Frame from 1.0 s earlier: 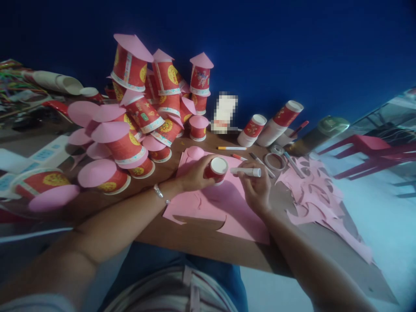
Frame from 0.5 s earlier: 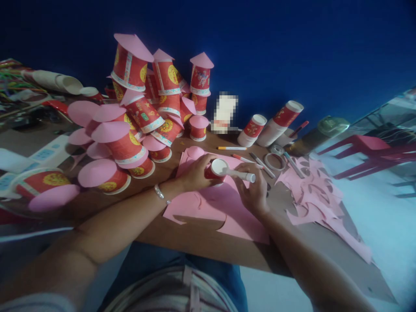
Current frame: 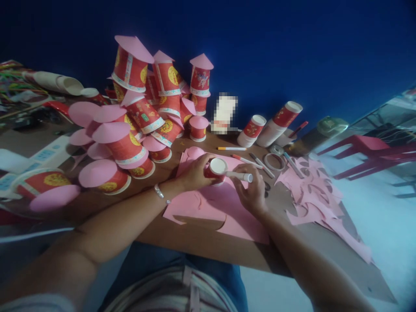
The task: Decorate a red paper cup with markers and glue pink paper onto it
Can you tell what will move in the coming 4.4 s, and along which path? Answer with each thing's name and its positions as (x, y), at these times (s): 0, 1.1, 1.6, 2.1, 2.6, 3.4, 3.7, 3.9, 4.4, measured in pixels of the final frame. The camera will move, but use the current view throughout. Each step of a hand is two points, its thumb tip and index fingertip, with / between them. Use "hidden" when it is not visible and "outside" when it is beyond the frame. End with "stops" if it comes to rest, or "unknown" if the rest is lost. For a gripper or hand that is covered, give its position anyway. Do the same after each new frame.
red paper cup: (215, 169) (218, 173) (219, 182) stops
white glue tube: (239, 176) (245, 166) (246, 162) (240, 161) (227, 163) (221, 165) stops
left hand: (223, 181)/(218, 159) (222, 186)/(222, 164) (214, 159)/(215, 158) (216, 165)/(218, 163) (219, 170)/(219, 155) (218, 168)/(219, 162) (219, 167)/(218, 163) stops
right hand: (233, 175)/(235, 174) (239, 166)/(241, 167) (242, 162)/(248, 160) (240, 160)/(240, 157) (228, 165)/(230, 162) (225, 167)/(224, 165) stops

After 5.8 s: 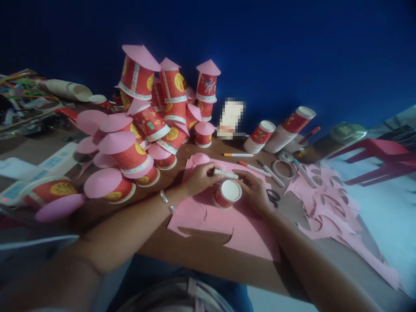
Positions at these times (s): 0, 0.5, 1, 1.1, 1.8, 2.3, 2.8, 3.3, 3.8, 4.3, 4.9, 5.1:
right hand: (234, 179)/(232, 172) (236, 128)/(237, 126) (235, 123)/(231, 125) (234, 124)/(231, 126) (239, 121)/(234, 123) (242, 126)/(234, 127) (241, 131)/(233, 137) (244, 121)/(239, 121) (238, 122)/(235, 122) (236, 125)/(233, 123) (237, 125)/(233, 124) (238, 127)/(239, 123)

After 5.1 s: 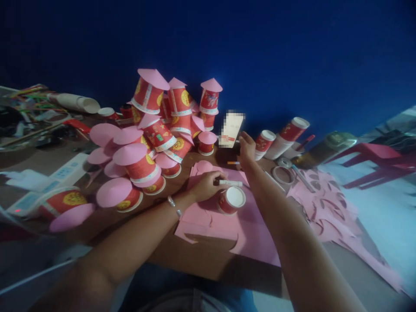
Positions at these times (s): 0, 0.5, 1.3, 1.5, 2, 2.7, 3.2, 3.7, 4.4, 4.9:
white glue tube: (231, 183) (229, 178) (251, 172) (251, 171) (249, 172) (248, 169) (256, 173) (254, 180) (256, 187) (256, 187)
pink paper cone: (204, 167) (204, 167) (204, 167) (204, 167) (204, 167) (204, 167) (210, 167) (221, 169) (245, 173) (254, 176)
left hand: (230, 186)/(227, 182) (229, 182)/(227, 177) (210, 172)/(212, 158) (222, 174)/(225, 162) (237, 168)/(231, 166) (217, 170)/(219, 158) (204, 168)/(209, 161) (208, 166)/(213, 161) (241, 169)/(250, 166) (247, 166)/(235, 172)
right hand: (240, 135)/(241, 130) (229, 178)/(228, 174) (249, 170)/(249, 168) (251, 170)/(252, 169) (247, 171)/(246, 169) (249, 171)/(247, 168) (256, 171)/(252, 164) (248, 173)/(244, 170) (247, 171)/(243, 171) (262, 176)/(259, 181)

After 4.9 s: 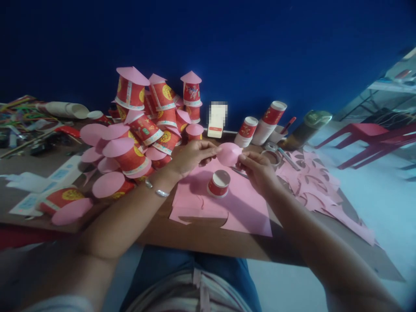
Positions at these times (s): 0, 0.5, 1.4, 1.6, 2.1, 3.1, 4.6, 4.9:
pink paper cone: (229, 154) (220, 177) (220, 179) (220, 179) (220, 180) stops
left hand: (225, 148)/(216, 156) (224, 173)/(208, 175) (220, 182)/(208, 180) (220, 184)/(207, 181) (218, 182)/(207, 182) (217, 184)/(206, 182) (223, 187)/(221, 171) (223, 188)/(222, 165)
right hand: (238, 155)/(239, 162) (231, 174)/(235, 186) (225, 182)/(232, 187) (226, 181)/(232, 187) (226, 180)/(231, 187) (225, 183)/(231, 188) (220, 187)/(232, 161) (222, 187)/(235, 161)

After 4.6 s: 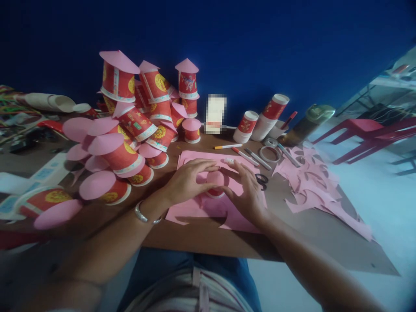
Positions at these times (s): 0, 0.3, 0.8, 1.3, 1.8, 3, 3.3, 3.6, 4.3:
red paper cup: (215, 186) (215, 186) (215, 186) (215, 186) (215, 186) (215, 190) (215, 189) (216, 188) (208, 174)
pink paper cone: (215, 179) (216, 178) (217, 177) (218, 179) (217, 181) (217, 179) (218, 179) (217, 179) (210, 165)
left hand: (222, 186)/(220, 168) (222, 187)/(220, 163) (220, 178)/(219, 158) (217, 170)/(216, 164) (215, 168)/(214, 162) (216, 176)/(216, 164) (215, 176)/(216, 165) (214, 177)/(216, 161) (219, 183)/(209, 166)
right hand: (218, 186)/(232, 158) (221, 186)/(235, 158) (227, 182)/(233, 158) (225, 172)/(226, 159) (231, 173)/(232, 157) (215, 187)/(225, 159) (214, 187)/(226, 158) (222, 184)/(231, 158) (213, 170)/(223, 143)

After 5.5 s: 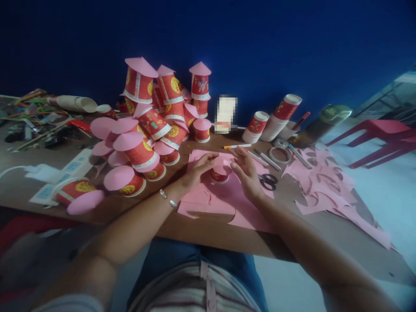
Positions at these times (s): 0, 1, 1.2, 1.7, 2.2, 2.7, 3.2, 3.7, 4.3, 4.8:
left hand: (217, 161)/(219, 156) (214, 158)/(213, 149) (216, 163)/(218, 149) (217, 162)/(219, 153) (217, 163)/(220, 149) (216, 163)/(221, 151) (217, 163)/(221, 154) (217, 159)/(214, 151) (212, 154)/(213, 154) (220, 169)/(219, 154)
right hand: (231, 163)/(235, 146) (229, 166)/(236, 146) (226, 168)/(234, 148) (224, 169)/(231, 147) (222, 169)/(230, 149) (223, 170)/(230, 148) (222, 169)/(227, 148) (232, 157)/(231, 148) (234, 161)/(237, 143) (222, 170)/(232, 145)

